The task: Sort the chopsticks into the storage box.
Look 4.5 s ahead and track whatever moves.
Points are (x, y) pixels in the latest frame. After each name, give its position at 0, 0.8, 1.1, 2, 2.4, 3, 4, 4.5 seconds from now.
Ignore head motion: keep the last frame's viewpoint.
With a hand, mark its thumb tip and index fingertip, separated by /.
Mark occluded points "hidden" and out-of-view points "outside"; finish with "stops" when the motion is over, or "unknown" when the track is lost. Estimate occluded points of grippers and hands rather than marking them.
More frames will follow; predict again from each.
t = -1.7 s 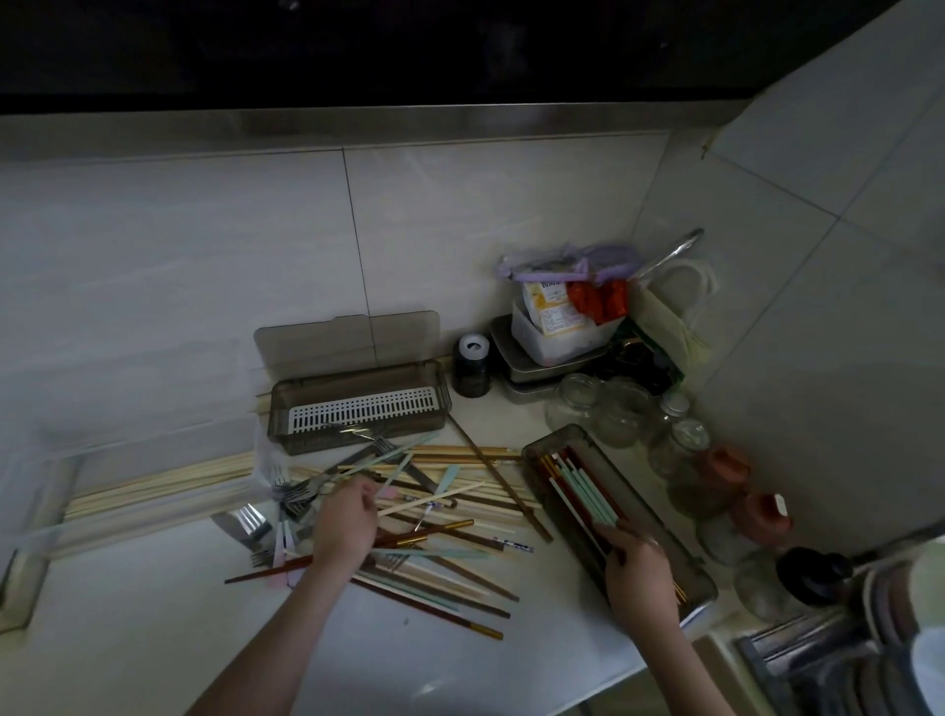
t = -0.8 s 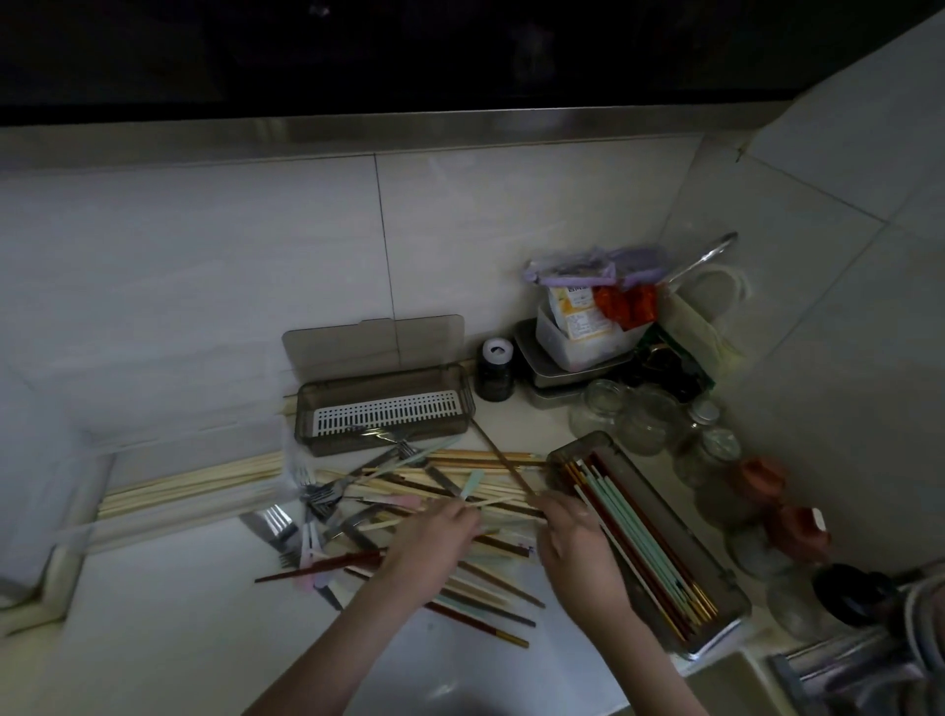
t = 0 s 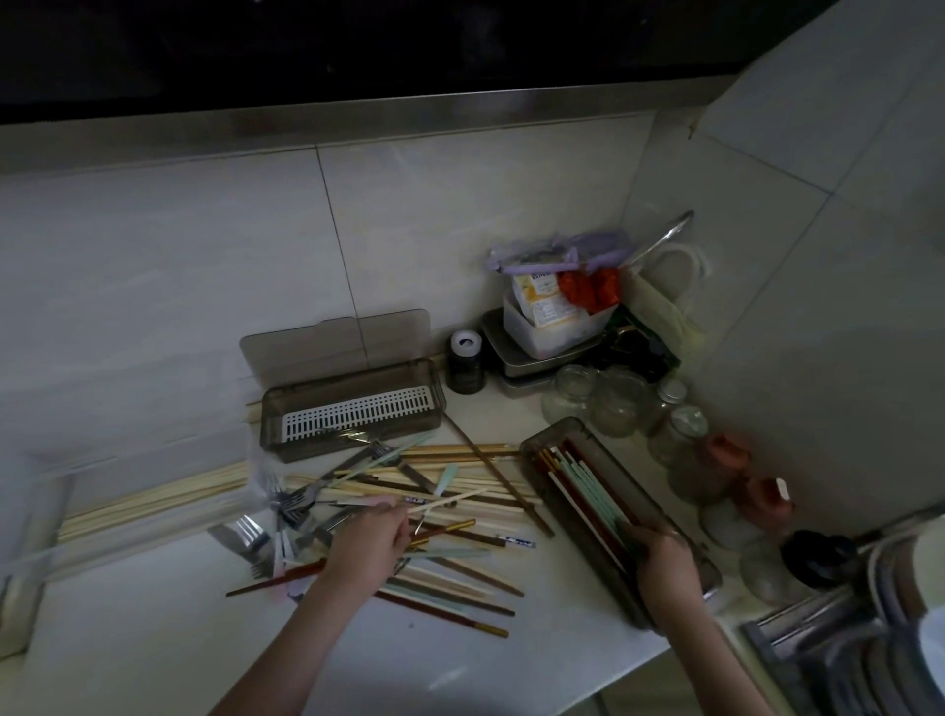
red gold-tipped chopstick: (325, 568) (339, 561) (383, 528) (590, 482) (595, 495) hidden hidden hidden
red gold-tipped chopstick: (428, 608) (428, 608) (428, 608) (428, 608) (428, 608) (410, 627) (437, 492) (611, 521)
left hand: (407, 526)/(409, 526) (378, 560)/(389, 532) (379, 543)/(388, 529) (442, 515)/(443, 509) (392, 563)/(407, 562) (399, 667)/(401, 633) (457, 504)/(466, 493) (456, 517)/(467, 513)
right hand: (655, 557)/(620, 518) (504, 562)/(468, 547) (498, 564)/(466, 548) (626, 518)/(623, 507) (623, 538)/(602, 499) (459, 605)/(452, 583) (467, 547)/(457, 537) (674, 558)/(659, 531)

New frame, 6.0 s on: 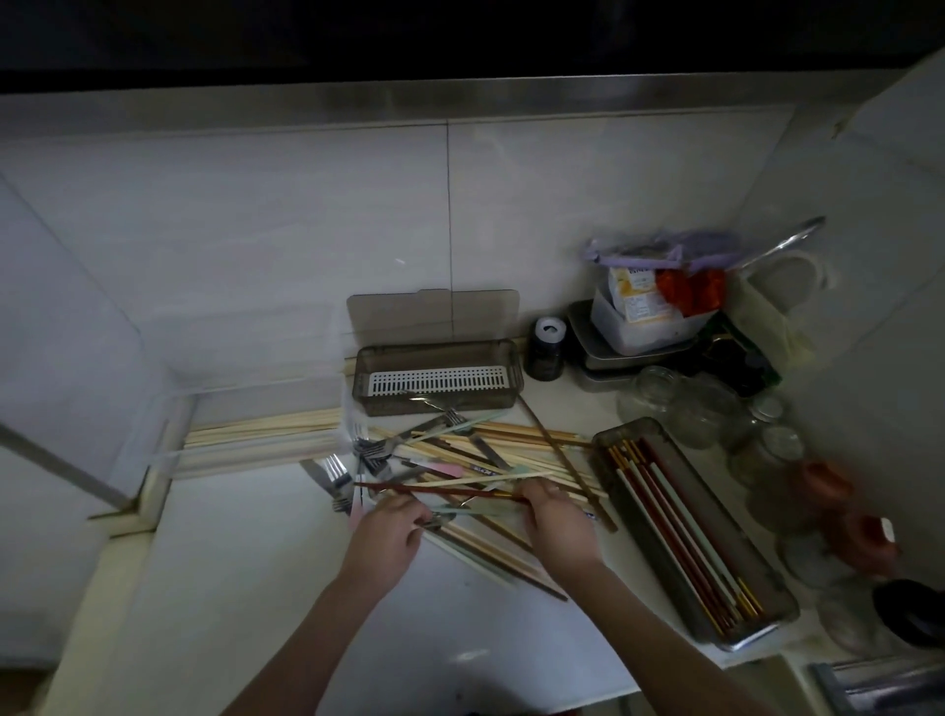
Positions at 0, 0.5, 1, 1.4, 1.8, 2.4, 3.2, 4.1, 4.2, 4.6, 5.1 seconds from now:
red gold-tipped chopstick: (443, 490) (455, 492) (562, 463) (673, 479) (661, 484) hidden hidden hidden hidden hidden hidden
left hand: (418, 527)/(431, 516) (430, 507)/(435, 474) (536, 493)/(546, 492) (473, 520)/(469, 536) (411, 488)/(413, 487) (405, 487)/(408, 468) (404, 512)/(403, 474) (417, 579)/(434, 541) (415, 583)/(433, 545) (402, 579)/(422, 541) (374, 599)/(393, 545)
right hand: (527, 503)/(513, 482) (513, 487)/(504, 477) (537, 472)/(531, 468) (690, 498)/(689, 459) (648, 500)/(646, 489) (613, 477)/(611, 452) (510, 591)/(500, 542) (524, 501)/(517, 460) (514, 500)/(513, 451) (496, 534)/(489, 487) (533, 499)/(539, 456)

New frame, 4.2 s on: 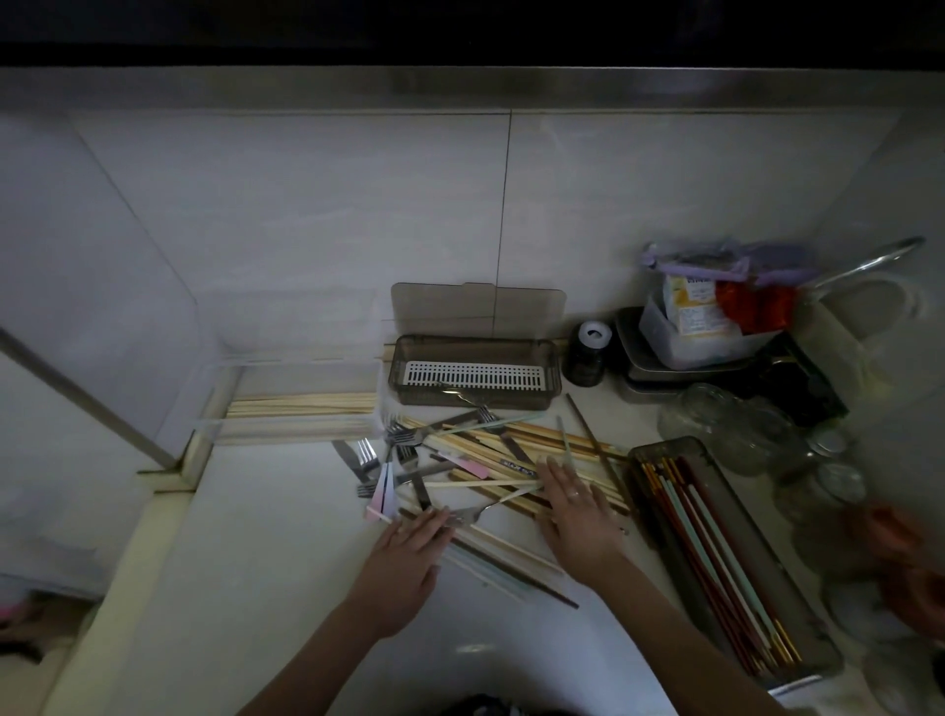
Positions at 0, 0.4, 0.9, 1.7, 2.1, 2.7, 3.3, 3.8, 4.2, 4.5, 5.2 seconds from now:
mint green chopstick: (480, 567) (480, 567) (480, 567) (471, 558) (480, 558) (549, 506) (716, 523) hidden hidden hidden hidden
mint green chopstick: (565, 447) (565, 447) (565, 447) (565, 447) (565, 447) (565, 447) (622, 475) (642, 516) (719, 488) (722, 500) hidden
mint green chopstick: (484, 424) (484, 424) (484, 424) (484, 424) (484, 424) (484, 424) (484, 424) (484, 424) (484, 424) (484, 424) (513, 431)
left hand: (433, 577)/(454, 541) (420, 571)/(443, 535) (391, 586)/(415, 535) (425, 563)/(442, 552) (424, 567)/(435, 549) (463, 529)/(465, 516) (537, 539)/(568, 526) (583, 576)/(611, 550) (502, 588)/(541, 553) (468, 550)/(496, 526) (454, 454)/(465, 410)
right hand: (541, 506)/(543, 456) (519, 539)/(515, 490) (560, 508)/(570, 464) (523, 568)/(511, 527) (524, 570)/(512, 541) (607, 556)/(592, 508) (709, 564)/(685, 535) (582, 495)/(559, 506) (712, 524)/(702, 493) (709, 553)/(691, 521) (635, 516)/(620, 494)

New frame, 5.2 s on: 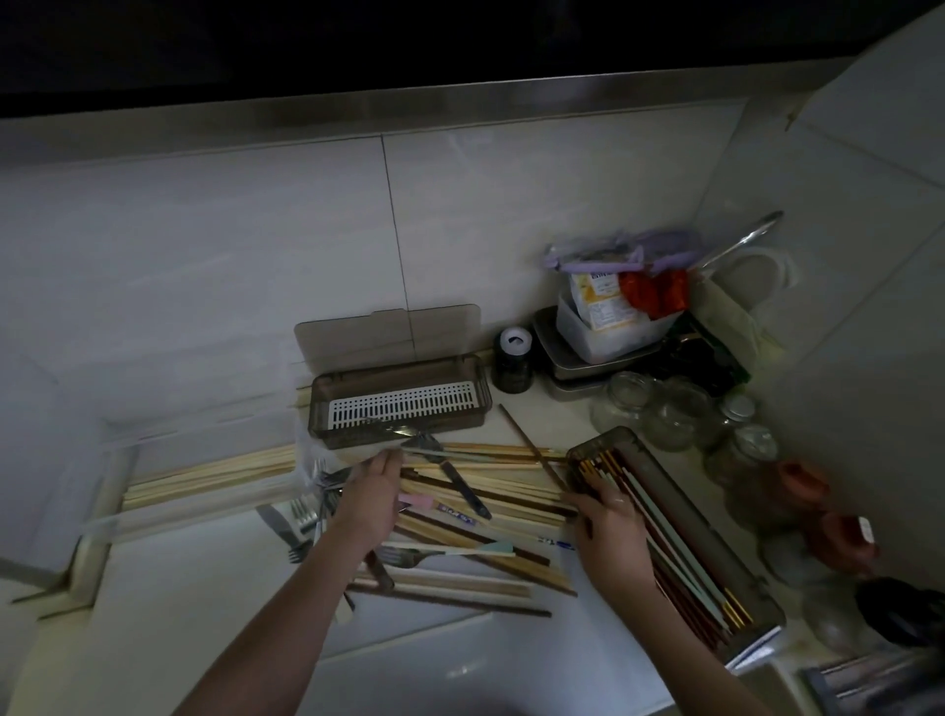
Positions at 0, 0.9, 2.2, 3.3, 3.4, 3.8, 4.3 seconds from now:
mint green chopstick: (450, 456) (659, 528) hidden hidden hidden hidden hidden
left hand: (393, 492)/(398, 443) (423, 491)/(438, 454) (437, 606)/(447, 580) (454, 605)/(434, 540) (457, 595)/(438, 527) (449, 596)/(432, 540) (479, 615)/(481, 543)
right hand: (581, 519)/(565, 499) (585, 523)/(571, 506) (558, 547)/(530, 498) (505, 596)/(502, 536) (513, 597)/(504, 536) (523, 573)/(526, 515) (594, 564)/(591, 509)

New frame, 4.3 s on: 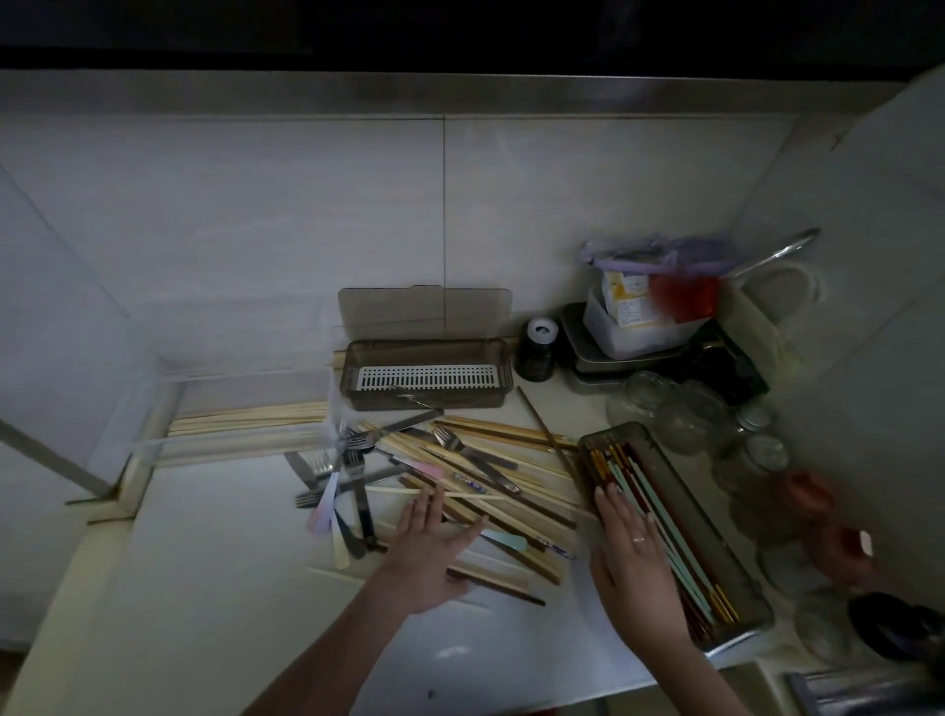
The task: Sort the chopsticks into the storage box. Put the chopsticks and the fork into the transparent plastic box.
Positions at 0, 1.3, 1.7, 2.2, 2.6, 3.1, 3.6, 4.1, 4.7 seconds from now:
transparent plastic box: (242, 418) (242, 418) (239, 414) (230, 415) (206, 424) (212, 491) (247, 555) (204, 569) (275, 540)
pale bamboo chopstick: (399, 589) (399, 589) (399, 589) (399, 589) (411, 574) (420, 551) (431, 525) (443, 496) (454, 494)
fork with mint handle: (480, 533) (480, 533) (480, 533) (480, 533) (480, 533) (482, 523) (493, 493) (487, 496) (492, 488)
left hand: (480, 576)/(489, 509) (377, 571)/(386, 536) (247, 454)/(247, 417) (221, 463)/(236, 451) (202, 455)/(210, 454) (207, 546)/(225, 534) (239, 618)/(255, 603) (199, 643)/(218, 617) (292, 602)/(309, 579)
right hand: (595, 539)/(597, 490) (472, 574)/(461, 525) (442, 558)/(436, 512) (418, 564)/(414, 517) (383, 591)/(368, 584) (399, 539)/(399, 505) (422, 514)/(426, 479) (347, 567)/(328, 523) (458, 515)/(465, 494)

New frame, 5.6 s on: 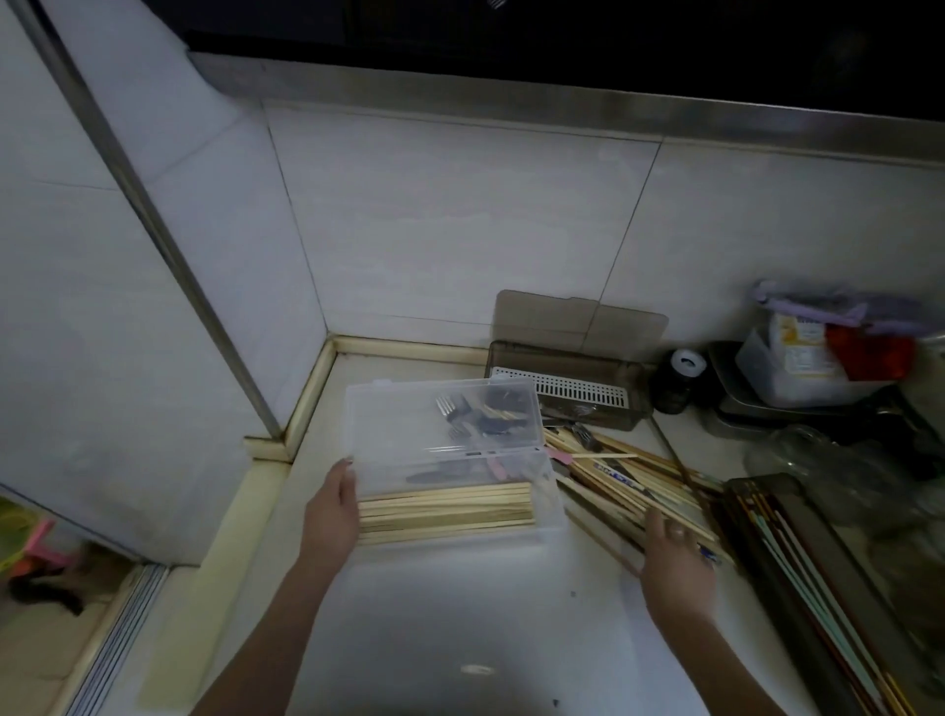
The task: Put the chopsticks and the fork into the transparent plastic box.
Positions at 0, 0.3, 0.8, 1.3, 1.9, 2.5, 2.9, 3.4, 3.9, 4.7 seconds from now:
dark brown wooden chopstick: (571, 572) (571, 572) (571, 572) (571, 572) (571, 572) (619, 542) (549, 479) (444, 531) stops
pale bamboo chopstick: (605, 509) (559, 468) (448, 524) hidden hidden hidden hidden hidden hidden hidden
pale bamboo chopstick: (602, 542) (602, 542) (602, 542) (618, 526) (446, 517) hidden hidden hidden hidden hidden
pale bamboo chopstick: hidden hidden hidden hidden hidden hidden (584, 571) (584, 571) (595, 526) (411, 514)
left hand: (348, 472)/(350, 461) (350, 465)/(362, 456) (353, 465)/(371, 467) stops
right hand: (652, 553)/(652, 505) (657, 542)/(633, 495) (624, 543)/(626, 530) (656, 566)/(655, 558) (597, 502)/(581, 471) (631, 562)/(635, 535) (611, 524)/(581, 490) (526, 519)/(477, 464) (618, 546)/(616, 543) (500, 513)/(481, 516)

